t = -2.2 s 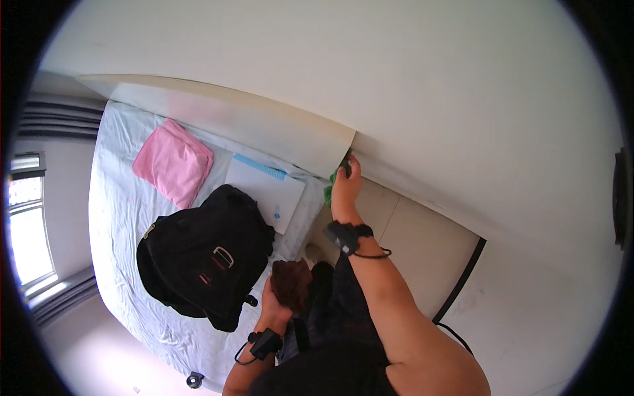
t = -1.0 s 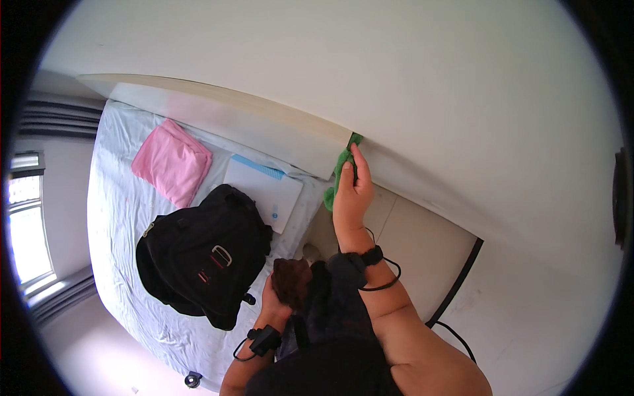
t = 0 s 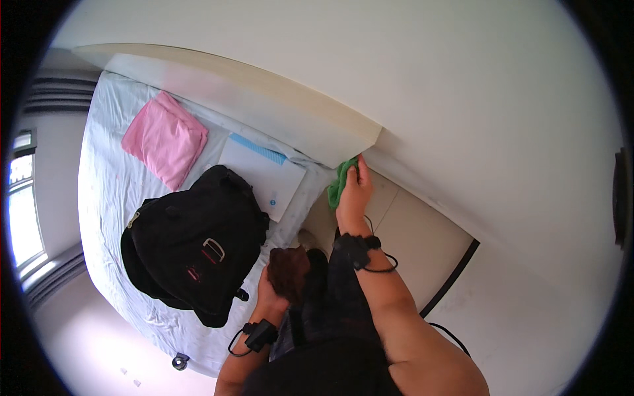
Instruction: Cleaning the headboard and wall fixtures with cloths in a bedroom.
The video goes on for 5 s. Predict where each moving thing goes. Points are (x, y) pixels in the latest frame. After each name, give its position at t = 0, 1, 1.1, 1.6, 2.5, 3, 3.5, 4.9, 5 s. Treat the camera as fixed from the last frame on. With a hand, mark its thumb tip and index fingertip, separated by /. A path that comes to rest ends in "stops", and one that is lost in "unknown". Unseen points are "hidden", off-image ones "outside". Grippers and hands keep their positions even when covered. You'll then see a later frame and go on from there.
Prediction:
green cloth: (340, 182) (351, 175) (351, 173) (326, 187) (292, 343) (286, 391) outside outside outside
brown cloth: (288, 272) (282, 285) (272, 296) (252, 311) (230, 380) outside outside outside outside
left hand: (273, 261)/(286, 255) (260, 278)/(272, 268) (252, 285)/(263, 276) (228, 303)/(243, 294) (221, 379)/(209, 377) outside outside outside outside
right hand: (351, 168)/(353, 154) (351, 152)/(347, 146) (359, 151)/(354, 138) (339, 163)/(325, 150) (244, 334)/(244, 334) (255, 392)/(259, 391) outside outside outside

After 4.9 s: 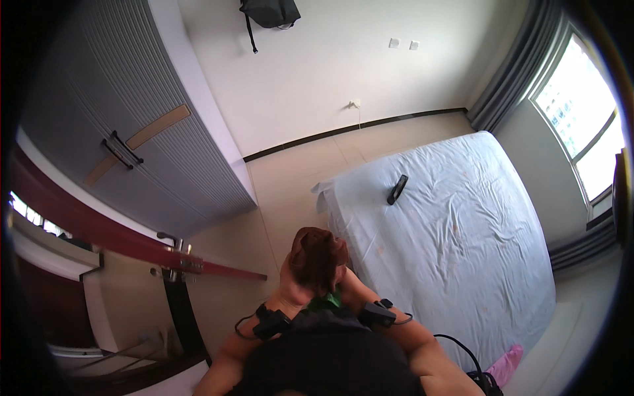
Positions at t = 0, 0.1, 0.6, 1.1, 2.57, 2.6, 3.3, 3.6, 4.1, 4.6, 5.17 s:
green cloth: (329, 300) (328, 286) (319, 204) (329, 152) (365, 107) (368, 106) (363, 112) (357, 115) (351, 119) (355, 125) (372, 106)
brown cloth: (317, 257) (312, 241) (301, 155) (308, 117) (324, 80) (327, 79) (337, 101) (335, 103) (338, 104) (338, 106) (347, 100)
white charger with cable: (356, 104) (356, 104) (356, 104) (356, 104) (356, 104) (356, 104) (356, 104) (356, 104) (355, 110) (358, 115) (375, 94)
left hand: (303, 243)/(331, 236) (298, 226)/(322, 218) (289, 144)/(309, 137) (300, 108)/(315, 107) (323, 76)/(328, 78) (326, 76)/(332, 77) (334, 97)/(340, 101) (331, 99)/(337, 103) (336, 102)/(340, 105) (336, 105)/(340, 107) (347, 97)/(349, 101)
right hand: (321, 265)/(312, 268) (322, 249)/(312, 253) (312, 175)/(304, 176) (333, 133)/(323, 137) (373, 103)/(368, 104) (377, 102)/(372, 102) (366, 106)/(365, 110) (360, 111)/(360, 114) (353, 115)/(353, 119) (356, 122)/(357, 125) (373, 101)/(371, 104)

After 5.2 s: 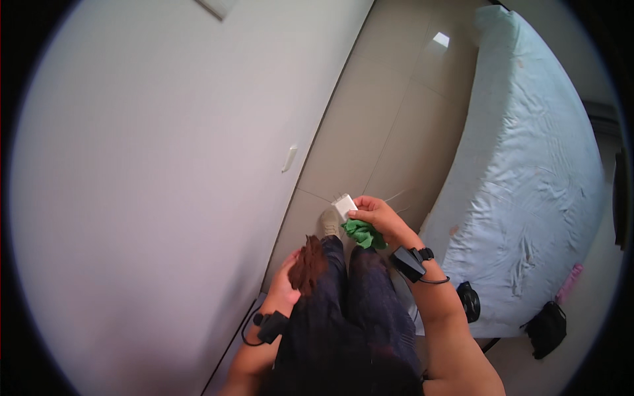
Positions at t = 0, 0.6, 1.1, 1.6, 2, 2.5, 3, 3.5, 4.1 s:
green cloth: (363, 234) (383, 308) (373, 333) (354, 345) (378, 361) (431, 374) (461, 350) (478, 332) (483, 322)
brown cloth: (308, 265) (347, 278) (327, 299) (324, 311) (343, 331) (390, 354) (456, 339) (468, 299) (475, 275)
white charger with cable: (345, 206) (378, 282) (362, 328) (351, 348) (378, 380) outside (500, 362) (518, 328) (529, 314)
left hand: (297, 256)/(305, 247) (355, 298)/(349, 246) (338, 299)/(346, 275) (333, 317)/(344, 290) (357, 340)/(368, 313) (409, 363)/(432, 319) (480, 340)/(486, 307) (493, 291)/(497, 267) (500, 260)/(500, 242)
right hand: (350, 212)/(348, 210) (377, 279)/(381, 261) (366, 311)/(374, 294) (348, 322)/(365, 306) (378, 342)/(389, 322) (448, 363)/(450, 339) (479, 331)/(503, 311) (497, 310)/(511, 275) (498, 299)/(527, 268)

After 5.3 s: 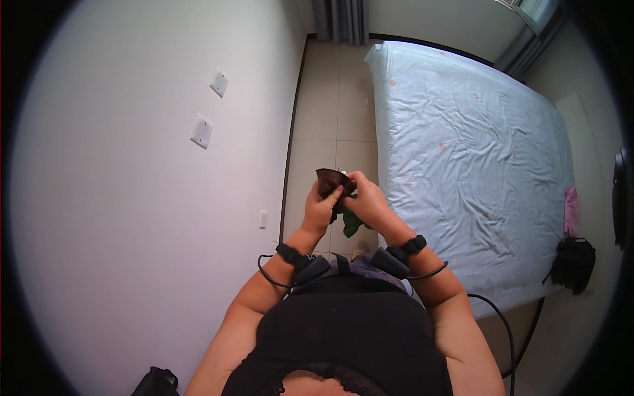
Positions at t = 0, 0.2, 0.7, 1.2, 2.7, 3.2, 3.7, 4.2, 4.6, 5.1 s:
green cloth: (352, 221) (357, 218) (369, 216) (490, 161) (451, 207) (335, 206) (334, 238) (298, 245) (295, 239) (295, 258)
brown cloth: (332, 186) (324, 186) (340, 184) (311, 201) (309, 244) (302, 263) (285, 247) (280, 227) (288, 220) (291, 219)
white charger with cable: (344, 176) (345, 183) (361, 180) (504, 120) hidden (451, 195) stops
left hand: (337, 186)/(336, 176) (331, 179)/(338, 177) (350, 180)/(354, 177) (308, 188)/(314, 187) (300, 233)/(308, 233) (289, 256)/(298, 254) (279, 243)/(281, 243) (275, 224)/(282, 225) (275, 236)/(281, 240) (300, 255)/(301, 254)
right hand: (343, 197)/(349, 180) (343, 195)/(352, 181) (356, 193)/(364, 181) (500, 135)/(500, 127) (460, 189)/(453, 190) (336, 191)/(332, 190) (328, 221)/(329, 226) (285, 235)/(282, 225) (291, 221)/(289, 221) (293, 216)/(292, 214)

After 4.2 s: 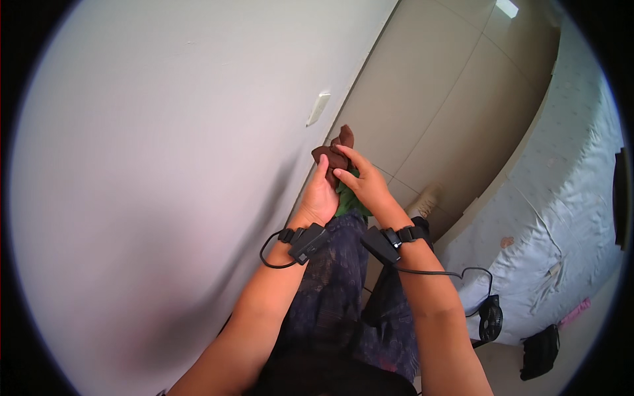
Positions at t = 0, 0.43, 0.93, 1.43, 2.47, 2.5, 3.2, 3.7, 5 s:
green cloth: (349, 198) (353, 175) (342, 193) (345, 244) (347, 241) (346, 242) (349, 240) stops
brown cloth: (335, 155) (356, 138) (361, 139) (333, 101) (327, 118) (326, 122) (341, 96) (346, 101) (338, 98)
left hand: (325, 155)/(341, 148) (322, 161)/(335, 157) (350, 196)/(354, 188) (345, 232)/(357, 236) (346, 232)/(358, 235) (346, 232)/(358, 235) (349, 232)/(361, 236) stops
right hand: (337, 171)/(340, 148) (359, 145)/(359, 137) (367, 139)/(367, 129) (331, 102)/(335, 94) (328, 116)/(333, 108) (327, 119)/(332, 112) (339, 99)/(340, 89) (348, 95)/(348, 88) (333, 102)/(339, 94)

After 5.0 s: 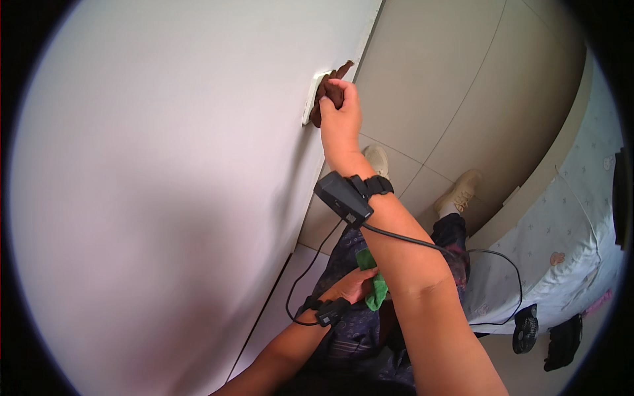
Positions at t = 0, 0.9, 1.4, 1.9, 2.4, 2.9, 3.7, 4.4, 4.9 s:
green cloth: (374, 282) (376, 282) (378, 278) (382, 273) (381, 273) (348, 206) (333, 102) (345, 86) (342, 134)
brown cloth: (329, 93) (317, 130) (322, 95) (334, 90) (322, 78) (395, 145) (432, 172) (436, 171) (438, 172)
left hand: (377, 269)/(387, 265) (382, 269)/(392, 264) (378, 269)/(389, 264) (382, 269)/(392, 265) (381, 269)/(391, 263) (335, 201)/(343, 192) (306, 94)/(317, 88) (317, 72)/(330, 72) (320, 126)/(329, 119)
right hand: (322, 100)/(329, 87) (314, 122)/(324, 111) (316, 96)/(323, 85) (328, 84)/(334, 74) (321, 86)/(326, 72) (387, 146)/(391, 133) (430, 170)/(432, 159) (434, 169)/(438, 159) (436, 170)/(438, 160)

